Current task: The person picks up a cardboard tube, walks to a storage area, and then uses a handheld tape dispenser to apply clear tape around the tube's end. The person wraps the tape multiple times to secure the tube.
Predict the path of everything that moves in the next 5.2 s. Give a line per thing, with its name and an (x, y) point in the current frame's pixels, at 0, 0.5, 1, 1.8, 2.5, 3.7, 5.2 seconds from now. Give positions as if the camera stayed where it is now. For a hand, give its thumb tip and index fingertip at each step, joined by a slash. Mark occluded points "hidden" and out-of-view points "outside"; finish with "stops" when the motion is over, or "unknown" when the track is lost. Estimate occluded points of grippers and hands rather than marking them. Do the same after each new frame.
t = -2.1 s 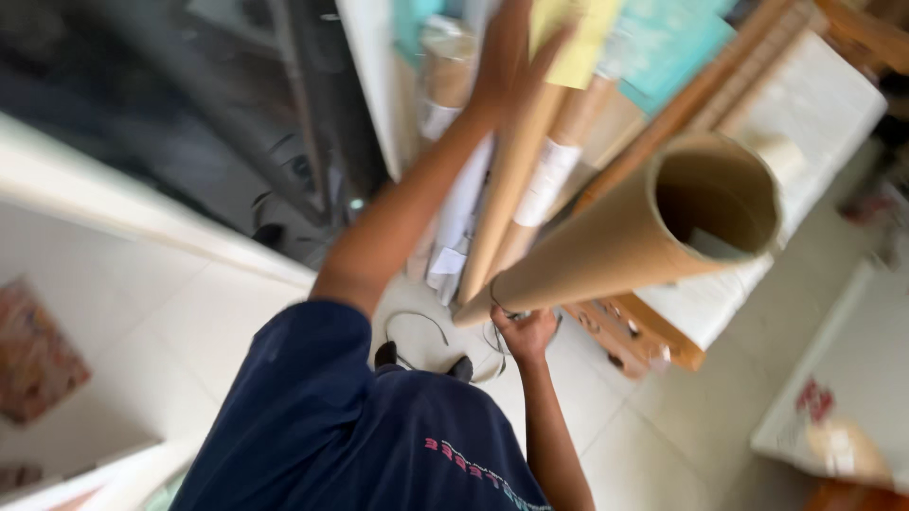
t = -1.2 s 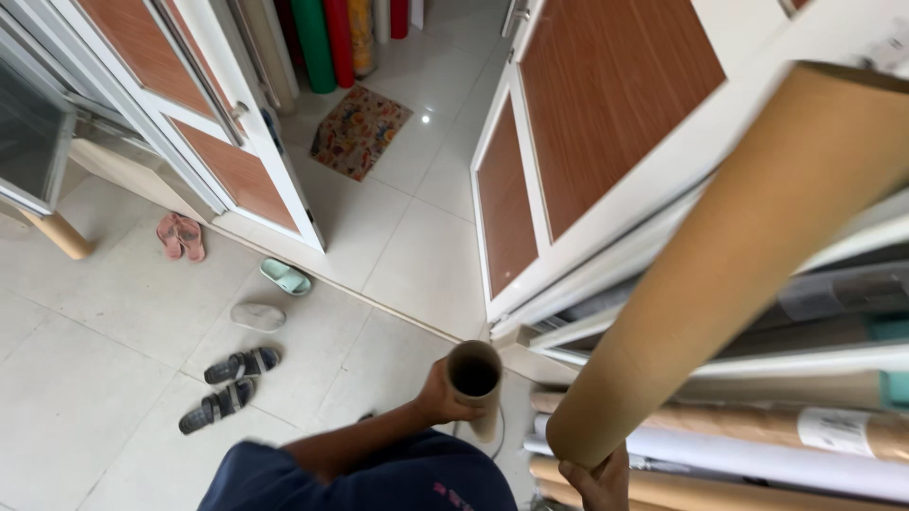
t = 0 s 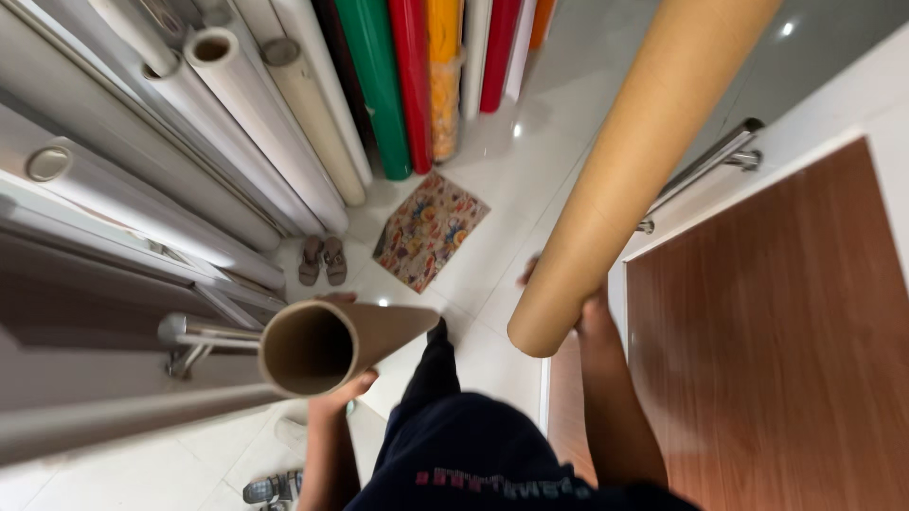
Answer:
short cardboard tube: (625, 163) outside outside outside outside outside hidden
long cardboard tube: (355, 338) (435, 129) outside outside outside outside hidden
left hand: (380, 377)/(337, 306) (446, 152)/(428, 105) (540, 4)/outside outside outside outside unknown
right hand: (581, 301)/(545, 256) (622, 125)/(632, 117) (669, 58)/(695, 57) outside outside outside unknown

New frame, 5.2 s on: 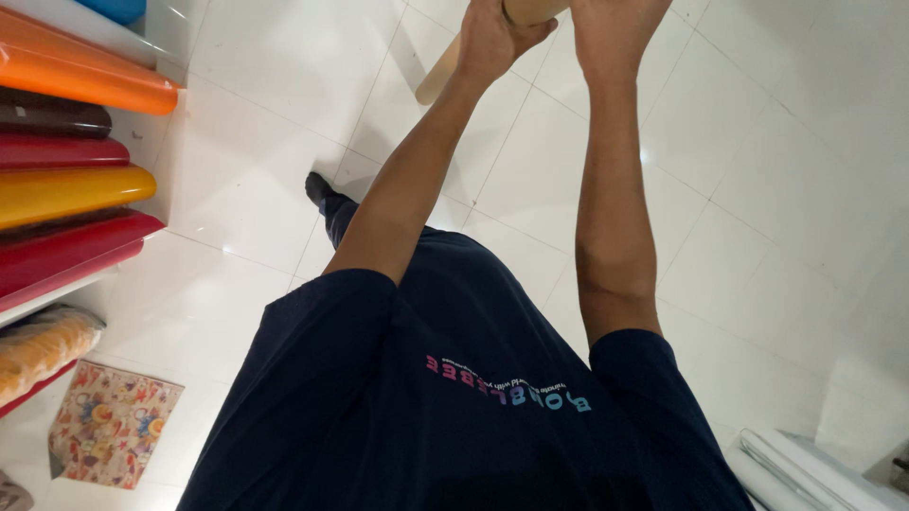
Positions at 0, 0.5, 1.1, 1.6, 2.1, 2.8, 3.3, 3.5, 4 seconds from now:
long cardboard tube: hidden (440, 72) (471, 53) (455, 55) (450, 49) (453, 34) (465, 33) (462, 35) (531, 81)

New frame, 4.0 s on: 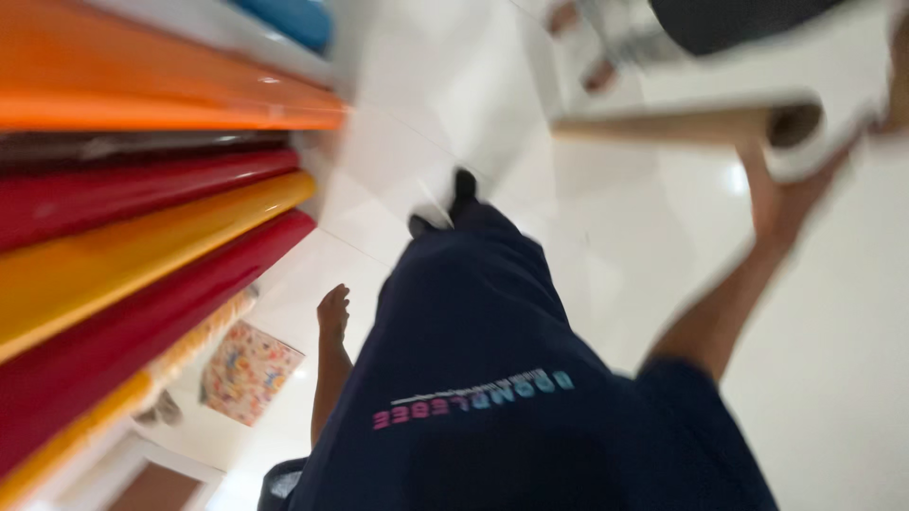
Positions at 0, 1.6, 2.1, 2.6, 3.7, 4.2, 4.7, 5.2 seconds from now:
orange tape dispenser: hidden outside outside outside (575, 274) (542, 263) (503, 284) (500, 355)
left hand: (346, 271)/(348, 268) (231, 327)/(247, 320) (205, 307)/(218, 300) (184, 235)/(206, 198) (515, 300)/(518, 262) (549, 306)/(536, 293) (515, 298)/(491, 291) (505, 342)/(513, 329)

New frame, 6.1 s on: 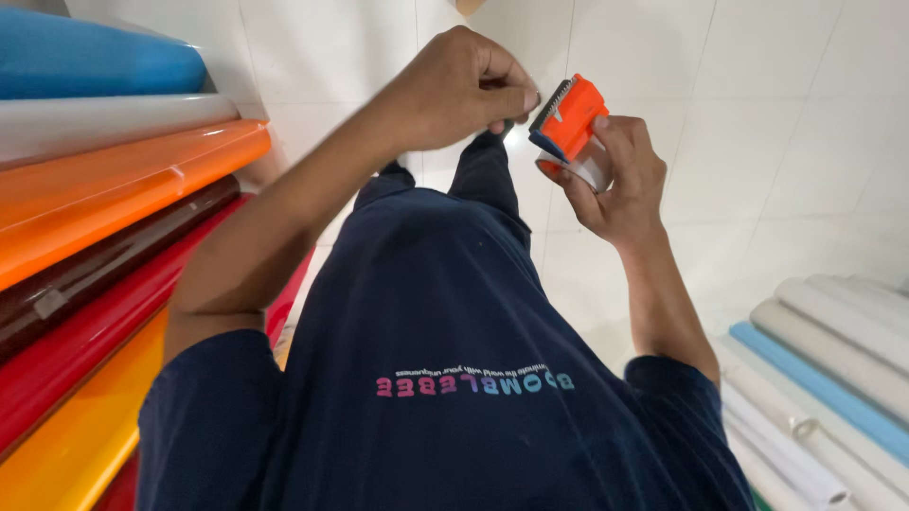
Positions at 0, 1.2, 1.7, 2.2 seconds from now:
orange tape dispenser: (574, 131) outside outside outside
left hand: (533, 98)/(526, 109) outside unknown
right hand: (557, 162)/(597, 115) (664, 14)/outside outside outside

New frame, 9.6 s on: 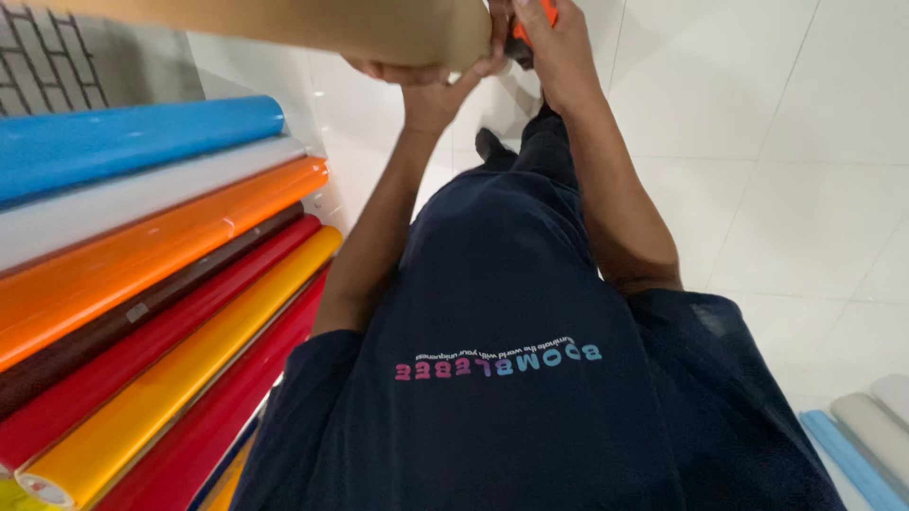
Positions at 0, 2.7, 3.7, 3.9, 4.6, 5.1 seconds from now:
short cardboard tube: (313, 23) (313, 23) (313, 23) (313, 23) (313, 23) (360, 25)
long cardboard tube: hidden hidden hidden (454, 86) (469, 73) (469, 73)
orange tape dispenser: (530, 26) outside outside outside outside outside
left hand: (485, 68)/(476, 46) (494, 16)/outside unknown
right hand: outside/(512, 7) outside outside outside outside outside

